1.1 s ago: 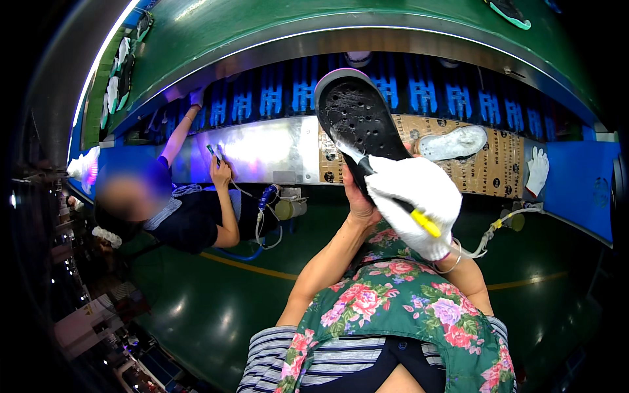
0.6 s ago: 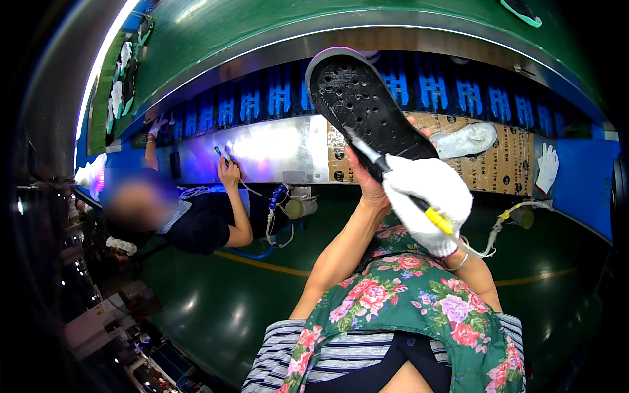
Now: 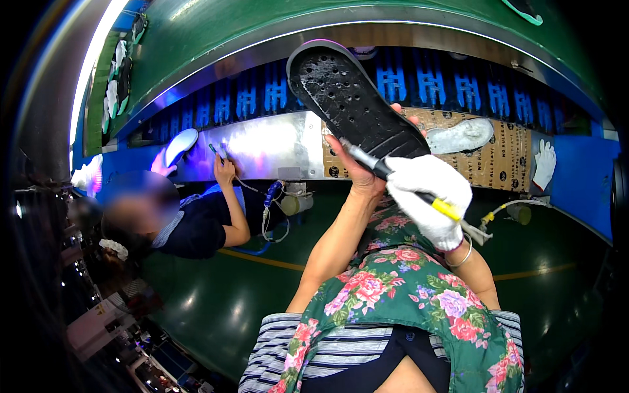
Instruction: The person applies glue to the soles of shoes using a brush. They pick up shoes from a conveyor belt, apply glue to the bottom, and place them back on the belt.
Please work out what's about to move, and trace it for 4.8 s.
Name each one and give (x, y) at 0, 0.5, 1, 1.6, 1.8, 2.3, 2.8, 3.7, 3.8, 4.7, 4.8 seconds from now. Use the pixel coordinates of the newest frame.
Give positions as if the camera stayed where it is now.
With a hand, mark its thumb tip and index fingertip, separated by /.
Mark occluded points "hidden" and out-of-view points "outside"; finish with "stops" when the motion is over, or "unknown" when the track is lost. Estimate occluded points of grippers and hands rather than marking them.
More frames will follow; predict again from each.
black shoe sole with pink trim: (358, 110) (352, 115) (352, 124) (350, 122) (354, 124) (380, 122) (411, 136) (402, 161) (400, 160) (371, 132) (375, 142)
glue brush with yellow handle: (401, 181) (411, 184) (406, 214) (411, 216) (416, 210) (411, 213) (407, 220) (401, 242) (402, 224) (404, 192) (431, 154)
left hand: (319, 139)/(392, 104) (314, 142)/(391, 104) (305, 149)/(383, 112) (305, 147)/(368, 107) (308, 145)/(374, 109) (323, 133)/(398, 117) (355, 126)/(421, 115) (380, 130)/(420, 142) (377, 130)/(418, 139) (316, 135)/(374, 111) (321, 146)/(376, 119)
right hand: (397, 189)/(395, 177) (406, 195)/(403, 183) (404, 220)/(401, 213) (406, 222)/(403, 215) (406, 223)/(407, 215) (406, 222)/(401, 217) (403, 229)/(392, 224) (398, 247)/(384, 245) (398, 240)/(384, 240) (401, 196)/(394, 189) (419, 159)/(413, 151)

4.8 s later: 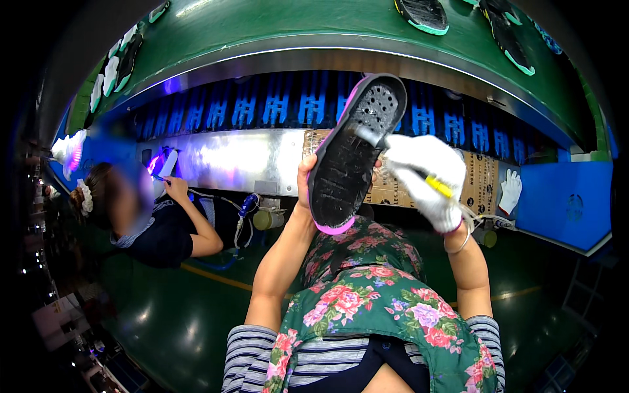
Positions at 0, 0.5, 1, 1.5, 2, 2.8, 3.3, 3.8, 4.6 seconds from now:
black shoe sole with pink trim: (354, 152) (335, 142) (339, 134) (327, 147) (299, 189) (192, 91) (214, 28) hidden hidden
glue brush with yellow handle: (405, 160) (365, 224) (365, 235) (428, 196) (417, 190) (401, 186) (381, 186) (377, 179) (368, 167)
black shoe sole with green trim: (128, 63) (128, 63) (128, 63) (128, 63) (128, 63) (128, 63) (128, 63) (137, 81) (160, 119)
left hand: (304, 151)/(356, 133) (284, 150)/(348, 133) (287, 164)/(341, 128) (269, 177)/(333, 137) (255, 206)/(316, 180) (137, 123)/(203, 52) (227, 45)/(222, 35) (150, 71)/(130, 77) (159, 159)/(156, 166)
right hand: (394, 166)/(390, 157) (359, 236)/(346, 226) (364, 242)/(357, 233) (427, 198)/(426, 186) (421, 190)/(417, 180) (403, 186)/(401, 176) (383, 186)/(384, 177) (380, 177)/(382, 168) (365, 165)/(366, 155)

